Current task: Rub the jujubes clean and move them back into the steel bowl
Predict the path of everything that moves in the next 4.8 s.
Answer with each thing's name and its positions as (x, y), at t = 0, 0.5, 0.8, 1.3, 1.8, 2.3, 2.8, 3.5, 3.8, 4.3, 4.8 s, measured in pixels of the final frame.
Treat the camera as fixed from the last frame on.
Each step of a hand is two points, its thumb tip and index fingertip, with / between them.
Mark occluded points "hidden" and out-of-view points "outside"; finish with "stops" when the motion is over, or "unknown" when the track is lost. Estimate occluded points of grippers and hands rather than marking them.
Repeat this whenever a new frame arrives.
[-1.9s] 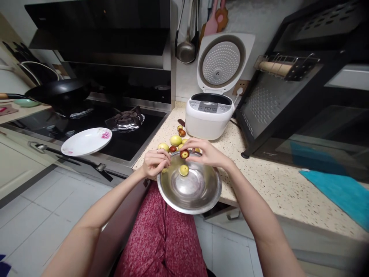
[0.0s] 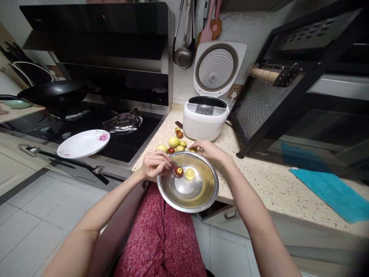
steel bowl: (188, 182) (188, 182) (186, 181) (182, 179) (182, 179) (181, 177) (178, 175) stops
yellow-green jujube: (193, 148) (189, 146) (185, 156) (181, 169) (179, 179) stops
yellow-green jujube with brown patch: (183, 143) (183, 143) (183, 143) (183, 143) (183, 143) (183, 143) (182, 143) (185, 139) (189, 148) (187, 175) (187, 175)
left hand: (166, 162)/(168, 171) (166, 162)/(168, 171) (163, 161)/(164, 172) (157, 157)/(161, 171) (156, 158)/(162, 171) (156, 158)/(160, 171) (157, 157)/(160, 169) (157, 155)/(161, 168) (157, 160)/(161, 168) (151, 176)/(166, 167) (153, 176)/(166, 168)
right hand: (194, 153)/(186, 150) (190, 150)/(184, 144) (188, 160)/(182, 153) (184, 175)/(174, 171) (181, 183)/(173, 181) (185, 148)/(183, 149) (185, 147)/(180, 143) (188, 143)/(184, 139) (194, 156)/(188, 147) (190, 180)/(183, 174) (192, 179)/(183, 175)

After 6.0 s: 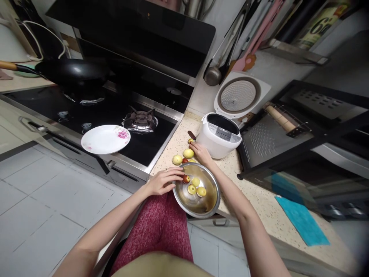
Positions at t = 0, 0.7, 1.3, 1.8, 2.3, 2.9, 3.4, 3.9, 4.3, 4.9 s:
red-brown jujube: (192, 145) (205, 156) (195, 176) (191, 178) (187, 180) stops
mottled brown and yellow jujube: (190, 141) (190, 141) (190, 141) (190, 141) (190, 141) (190, 141) (190, 142) (204, 160) (197, 192) (190, 198)
right hand: (192, 150)/(188, 146) (208, 163)/(203, 157) (198, 180)/(191, 173) (193, 180)/(187, 176) (195, 175)/(191, 173) (193, 145)/(187, 141) (191, 144)/(186, 141) (206, 165)/(202, 158) (198, 197)/(190, 189) (192, 199)/(185, 198)

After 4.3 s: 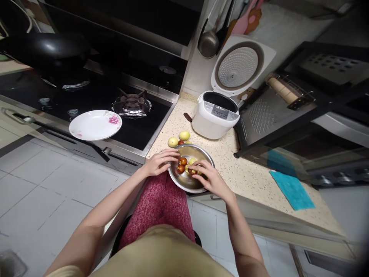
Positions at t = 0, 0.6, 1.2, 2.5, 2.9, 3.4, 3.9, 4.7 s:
mottled brown and yellow jujube: (193, 171) (187, 177) stops
green jujube: hidden hidden hidden (190, 143) (194, 144) (199, 147) (205, 150) (200, 151)
left hand: (170, 166)/(179, 162) (170, 166)/(179, 162) (171, 179)/(178, 164) (169, 174)/(178, 162) (169, 178)/(178, 162) (167, 178)/(178, 161) (168, 177)/(177, 162) (171, 180)/(181, 167)
right hand: (193, 175)/(186, 168) (189, 178)/(181, 178) (195, 166)/(191, 163) (191, 144)/(188, 142) (189, 147)/(187, 141) (195, 152)/(193, 148) (202, 153)/(198, 147) (199, 151)/(195, 145)

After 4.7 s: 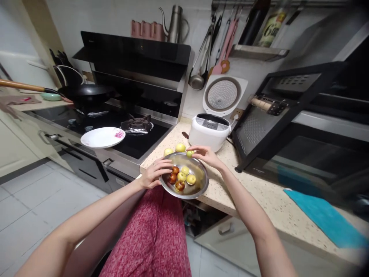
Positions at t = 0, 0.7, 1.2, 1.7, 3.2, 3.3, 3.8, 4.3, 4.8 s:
steel bowl: (183, 175) (198, 171) stops
red jujube: (177, 154) (177, 154) (177, 154) (176, 155) (183, 163) (184, 162) (190, 157) (184, 161) (186, 165)
left hand: (161, 186)/(172, 172) (180, 164)/(188, 155) (175, 158)/(181, 149) (176, 159)/(181, 153) (179, 166)/(185, 160) (180, 167)/(185, 160) (176, 156)/(180, 152) (172, 158)/(177, 153) (172, 157)/(173, 151)
right hand: (191, 156)/(187, 152) (194, 161)/(190, 157) (191, 164)/(187, 162) (190, 165)/(187, 163) (182, 167)/(180, 160) (184, 166)/(181, 158) (192, 161)/(188, 154) (190, 163)/(184, 159) (189, 164)/(185, 165)

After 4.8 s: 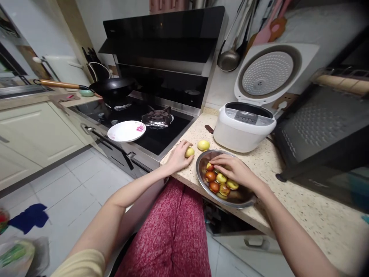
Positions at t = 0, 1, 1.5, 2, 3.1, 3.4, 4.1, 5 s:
large pale yellow jujube: (189, 152) (202, 163) (213, 161) (221, 166) (219, 166) (219, 166) (219, 167) hidden
large pale yellow jujube: (204, 145) (204, 145) (204, 145) (204, 145) (203, 145) (199, 146) (198, 145) (211, 165)
left hand: (193, 155)/(194, 148) (202, 174)/(206, 164) (205, 173)/(211, 162) (197, 160)/(208, 156) (201, 156)/(209, 145) (199, 152)/(204, 146) (199, 150)/(202, 142) (204, 173)/(212, 163)
right hand: (214, 166)/(208, 165) (207, 172)/(201, 157) (213, 170)/(209, 154) (224, 173)/(215, 161) (222, 169)/(215, 161) (222, 167)/(216, 161) (221, 163)/(215, 159) (214, 175)/(211, 158)

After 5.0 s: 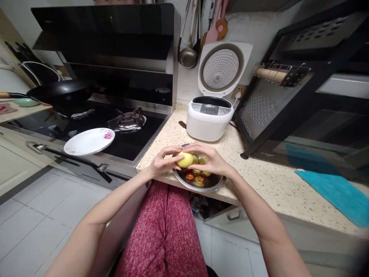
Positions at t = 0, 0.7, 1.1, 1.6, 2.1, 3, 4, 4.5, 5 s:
steel bowl: (199, 168) (199, 168) (199, 168) (199, 168) (199, 167) (187, 151) stops
large pale yellow jujube: (184, 159) (205, 168) (204, 169) (195, 149) stops
small olive-brown jujube: hidden hidden hidden hidden hidden (159, 141) (159, 140) (156, 140) (191, 159)
left hand: (179, 168)/(183, 157) (177, 166)/(186, 157) (177, 165)/(186, 159) (178, 181)/(188, 167) (180, 181)/(187, 172) (181, 167)/(186, 155) (163, 143)/(164, 138) (164, 145)/(159, 133) (172, 154)/(176, 147)
right hand: (188, 168)/(182, 152) (211, 176)/(198, 164) (212, 171)/(201, 163) (211, 153)/(206, 150) (209, 145)/(206, 145) (202, 145)/(205, 142) (192, 139)/(190, 141) (164, 145)/(158, 138) (201, 161)/(191, 157)

